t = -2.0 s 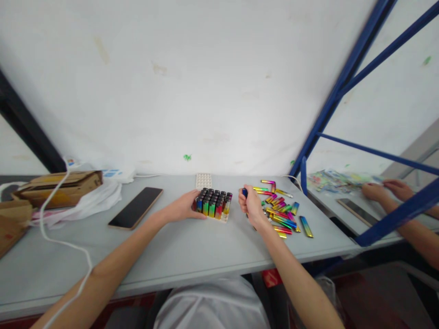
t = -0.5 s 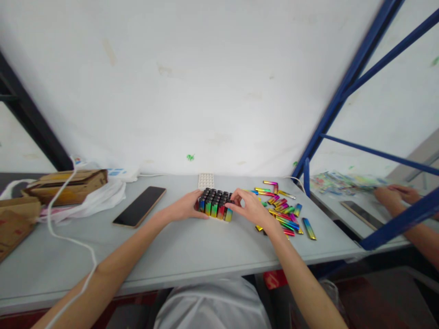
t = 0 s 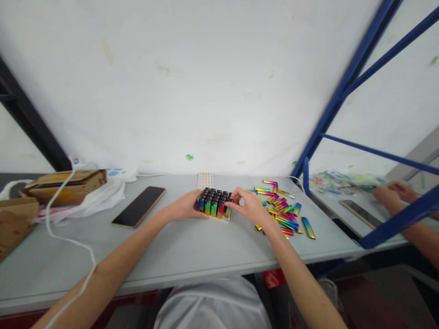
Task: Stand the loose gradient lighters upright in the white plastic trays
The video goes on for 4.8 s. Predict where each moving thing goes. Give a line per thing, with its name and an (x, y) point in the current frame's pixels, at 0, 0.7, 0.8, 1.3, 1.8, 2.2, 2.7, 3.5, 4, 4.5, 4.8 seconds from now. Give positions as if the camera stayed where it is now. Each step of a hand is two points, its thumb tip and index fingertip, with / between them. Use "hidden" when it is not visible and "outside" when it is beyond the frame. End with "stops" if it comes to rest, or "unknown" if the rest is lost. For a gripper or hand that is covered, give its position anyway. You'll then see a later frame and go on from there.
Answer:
silver-gold gradient lighter: hidden hidden (256, 214) (256, 214) (256, 198) (261, 186) (244, 193) (234, 204) (227, 212) stops
right hand: (224, 204)/(231, 201) (229, 203)/(235, 202) (240, 194)/(244, 196) (264, 207)/(262, 206) (258, 200)/(258, 197) (261, 179)/(257, 178) (239, 181)/(242, 193) unknown

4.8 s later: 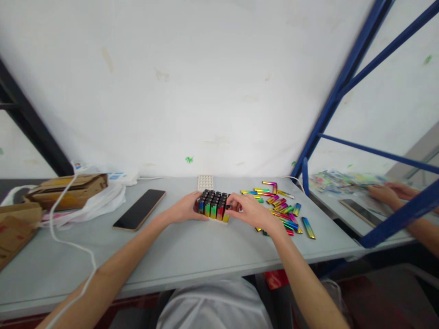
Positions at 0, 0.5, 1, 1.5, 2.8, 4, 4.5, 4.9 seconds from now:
white plastic tray packed with lighters: (213, 207) (213, 207) (229, 187) stops
white plastic slotted tray: (205, 183) (205, 183) (205, 183) (205, 183) (230, 212) (230, 217) (231, 218) (226, 213)
pink-gold gradient lighter: (270, 183) (270, 183) (270, 183) (270, 182) (250, 186) (224, 200) (221, 201) (217, 200)
left hand: (208, 219)/(207, 201) (208, 219)/(208, 200) (224, 197)/(221, 188) (209, 202)/(206, 190) (219, 223)/(218, 205) (220, 228)/(219, 208) (220, 226)/(220, 207) (216, 224)/(215, 205)
right hand: (227, 212)/(227, 209) (229, 207)/(229, 201) (273, 183)/(271, 183) (274, 183)/(269, 181) (249, 176)/(246, 183) (222, 196)/(224, 193) (220, 201)/(220, 198) (241, 196)/(238, 193)

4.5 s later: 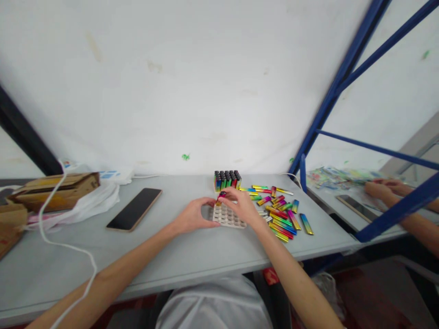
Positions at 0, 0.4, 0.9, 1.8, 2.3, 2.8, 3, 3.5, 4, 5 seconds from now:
green-gold gradient lighter: hidden hidden hidden (242, 185) (240, 193) (226, 199) (230, 194) (238, 193) (223, 206) (215, 202)
right hand: (218, 199)/(218, 196) (239, 193)/(236, 191) unknown

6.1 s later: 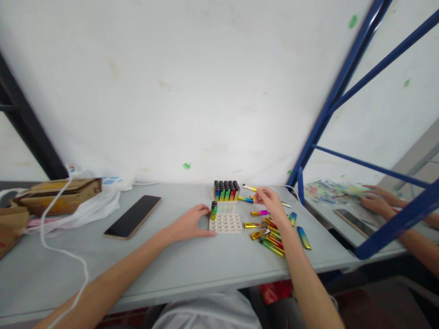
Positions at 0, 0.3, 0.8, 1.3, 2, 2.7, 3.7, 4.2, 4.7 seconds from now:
silver-gold gradient lighter: (250, 188) (249, 191) (231, 195) (239, 202) (233, 204) (216, 216) stops
pink-gold gradient lighter: (260, 213) (260, 213) (260, 213) (260, 213) (260, 213) (260, 213) (258, 213) (255, 197) (243, 198)
right hand: (255, 189)/(255, 194) (250, 189)/(249, 191) (232, 198)/(233, 193) (235, 189)/(235, 205) (233, 190)/(225, 198) (212, 214)/(218, 218) (258, 209)/(254, 206) (252, 199)/(250, 198) (241, 187)/(240, 199)

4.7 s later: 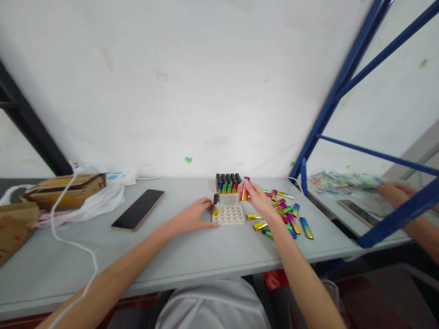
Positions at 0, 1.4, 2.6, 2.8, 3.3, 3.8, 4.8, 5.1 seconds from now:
pink-gold gradient lighter: (245, 190) (218, 216) (216, 212) (216, 212) (216, 212) (216, 212) hidden hidden
silver-gold gradient lighter: (255, 217) hidden (254, 213) (247, 196) (241, 191) (239, 194) (215, 212) (215, 212)
right hand: (243, 180)/(242, 191) (214, 209)/(222, 216) (256, 216)/(257, 213) (249, 201)/(250, 200) (237, 182)/(236, 190) (233, 188)/(238, 201) (214, 214)/(218, 215) (228, 208)/(232, 210)

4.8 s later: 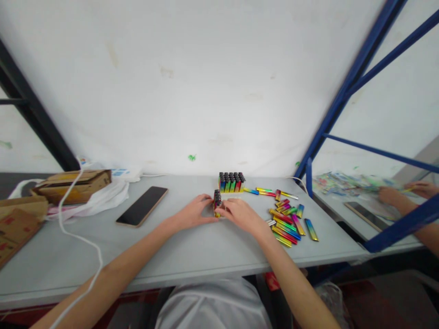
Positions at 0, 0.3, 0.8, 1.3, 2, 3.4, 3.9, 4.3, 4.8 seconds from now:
red-gold gradient lighter: (264, 190) (264, 190) (264, 190) (264, 190) (265, 189) (239, 187) (234, 194) (226, 202) (224, 203)
right hand: (216, 212)/(220, 214) (231, 207)/(235, 209) (286, 200)/(284, 202) (275, 191)/(272, 191) (269, 192)/(267, 190) (233, 185)/(240, 199) (230, 188)/(231, 197) (224, 198)/(229, 206) (242, 194)/(241, 195)

